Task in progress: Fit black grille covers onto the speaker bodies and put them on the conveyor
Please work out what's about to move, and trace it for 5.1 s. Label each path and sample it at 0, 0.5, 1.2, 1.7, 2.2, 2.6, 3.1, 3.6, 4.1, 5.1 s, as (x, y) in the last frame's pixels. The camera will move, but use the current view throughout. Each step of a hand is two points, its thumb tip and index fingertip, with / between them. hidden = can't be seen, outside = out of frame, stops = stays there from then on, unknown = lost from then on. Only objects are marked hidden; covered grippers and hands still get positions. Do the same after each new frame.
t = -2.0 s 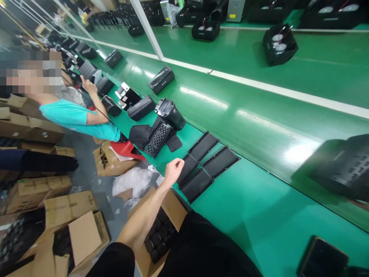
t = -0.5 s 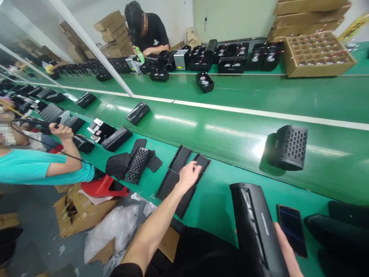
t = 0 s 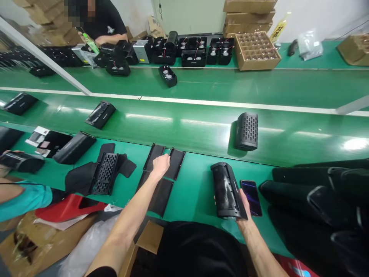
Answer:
black curved grille cover: (175, 164) (191, 179) (202, 196) (202, 198) (200, 209) (202, 210) (204, 209) stops
left hand: (169, 157)/(168, 161) (182, 171)/(182, 176) (192, 187)/(189, 192) (186, 183)/(186, 188) (182, 195)/(181, 204) (181, 199)/(181, 206) (184, 205)/(183, 208) (185, 207)/(185, 206) (186, 209)/(185, 207) (184, 204)/(186, 204)

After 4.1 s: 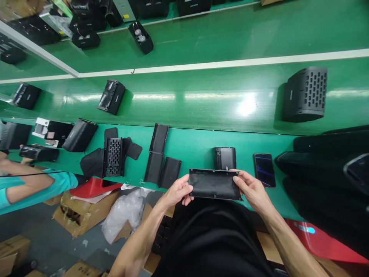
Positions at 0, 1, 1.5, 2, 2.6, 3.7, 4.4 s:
black speaker body: (225, 159) (225, 159) (225, 159) (222, 172) (215, 179) (213, 172) (231, 202)
black curved grille cover: (214, 185) (214, 183) (206, 178) (179, 184) (194, 182) (202, 176) (227, 216)
left hand: (195, 186)/(194, 184) (193, 182)/(195, 181) (195, 207)/(200, 177) (163, 187)/(189, 173) (191, 181)/(208, 172) (204, 171)/(207, 162) (200, 196)/(204, 171)
right hand: (233, 176)/(229, 173) (234, 174)/(228, 173) (226, 177)/(227, 181) (217, 173)/(231, 163) (214, 187)/(226, 158) (216, 189)/(233, 160) (249, 220)/(252, 194)

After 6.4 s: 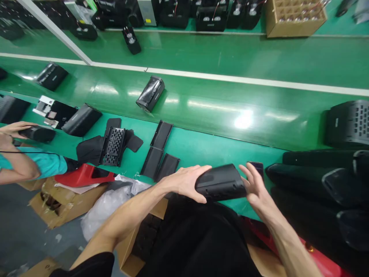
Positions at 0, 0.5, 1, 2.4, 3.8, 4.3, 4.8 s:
black speaker body: (220, 182) (221, 198) (222, 201) (220, 195) (216, 193) (214, 187) (236, 110)
black curved grille cover: (219, 195) (219, 211) (220, 214) (217, 207) (216, 193) (214, 187) (241, 108)
left hand: (206, 204)/(213, 169) (197, 201)/(196, 177) (197, 206)/(195, 178) (201, 195)/(196, 176) (195, 185)/(195, 172) (195, 186)/(194, 169) (176, 119)/(161, 109)
right hand: (246, 191)/(242, 167) (241, 215)/(244, 194) (242, 220)/(246, 194) (238, 208)/(241, 190) (232, 189)/(231, 187) (231, 186)/(229, 186) (248, 118)/(239, 120)

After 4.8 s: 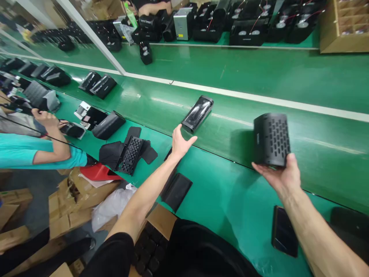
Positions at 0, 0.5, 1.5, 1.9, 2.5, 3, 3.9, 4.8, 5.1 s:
black speaker body: (272, 141) outside stops
black curved grille cover: (279, 141) outside stops
black speaker body: (197, 114) (207, 120) (250, 204) stops
black curved grille cover: (177, 192) (177, 192) (177, 192) (191, 194) (218, 212) (216, 211) (220, 238) (224, 237) (227, 244)
left hand: (196, 138)/(182, 124) (203, 141)/(190, 128) (178, 176)/(176, 177) (186, 175)/(186, 181) (209, 191)/(205, 194) (212, 205)/(207, 201) (209, 209)/(206, 209) (215, 214)/(207, 207) (215, 216)/(208, 213)
right hand: (286, 153)/(272, 151) (267, 161)/(269, 163) (261, 219)/(270, 212) (223, 217)/(223, 205) (232, 217)/(222, 206) (225, 208)/(220, 207) (226, 225)/(221, 222) (244, 233)/(239, 228) (246, 236)/(241, 231)

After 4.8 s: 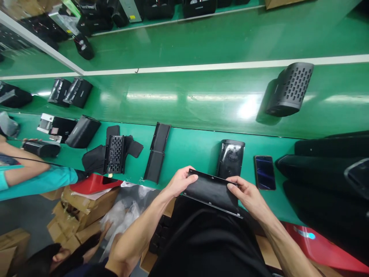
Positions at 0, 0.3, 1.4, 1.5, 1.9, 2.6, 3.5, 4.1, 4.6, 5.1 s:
black speaker body: (231, 159) (231, 159) (231, 159) (231, 159) (231, 159) (231, 159) (231, 159) (231, 159) (223, 164) (212, 162)
black curved grille cover: (212, 192) (215, 197) (213, 197) (213, 196) (214, 194) (213, 191) (213, 192) (209, 180) (181, 178) (179, 178)
left hand: (201, 177)/(195, 176) (201, 178)/(197, 179) (196, 187)/(195, 180) (196, 189)/(196, 180) (194, 188)/(193, 186) (193, 187)/(197, 180) (192, 189)/(194, 181) (189, 196)/(199, 169) (163, 175)/(184, 161) (163, 174)/(184, 163)
right hand: (228, 184)/(226, 183) (229, 185)/(228, 185) (237, 197)/(234, 198) (238, 197)/(235, 197) (238, 195)/(235, 195) (235, 191)/(232, 194) (237, 191)/(232, 191) (231, 185)/(227, 193) (233, 163)/(234, 161) (207, 162)/(212, 155)

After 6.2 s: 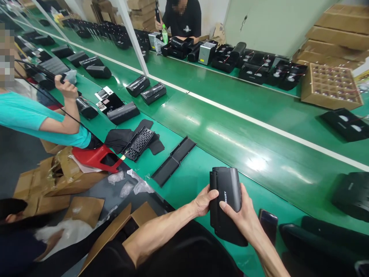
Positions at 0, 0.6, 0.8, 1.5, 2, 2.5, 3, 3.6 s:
black speaker body: (229, 204) (231, 202) (226, 194) (232, 232) (226, 219) (249, 218) (232, 233) (231, 232)
black curved grille cover: (214, 202) (216, 200) (211, 191) (224, 244) (223, 228) (243, 221) (225, 246) (224, 244)
left hand: (218, 192)/(225, 186) (221, 189)/(223, 187) (219, 185)/(217, 184) (209, 216)/(212, 196) (210, 202)/(205, 193) (222, 201)/(218, 182) (211, 226)/(210, 199) (213, 224)/(210, 199)
right hand: (222, 198)/(242, 183) (225, 205)/(241, 186) (223, 214)/(249, 201) (250, 262)/(247, 238) (259, 235)/(250, 222) (241, 230)/(256, 201) (248, 259)/(256, 238) (244, 252)/(253, 233)

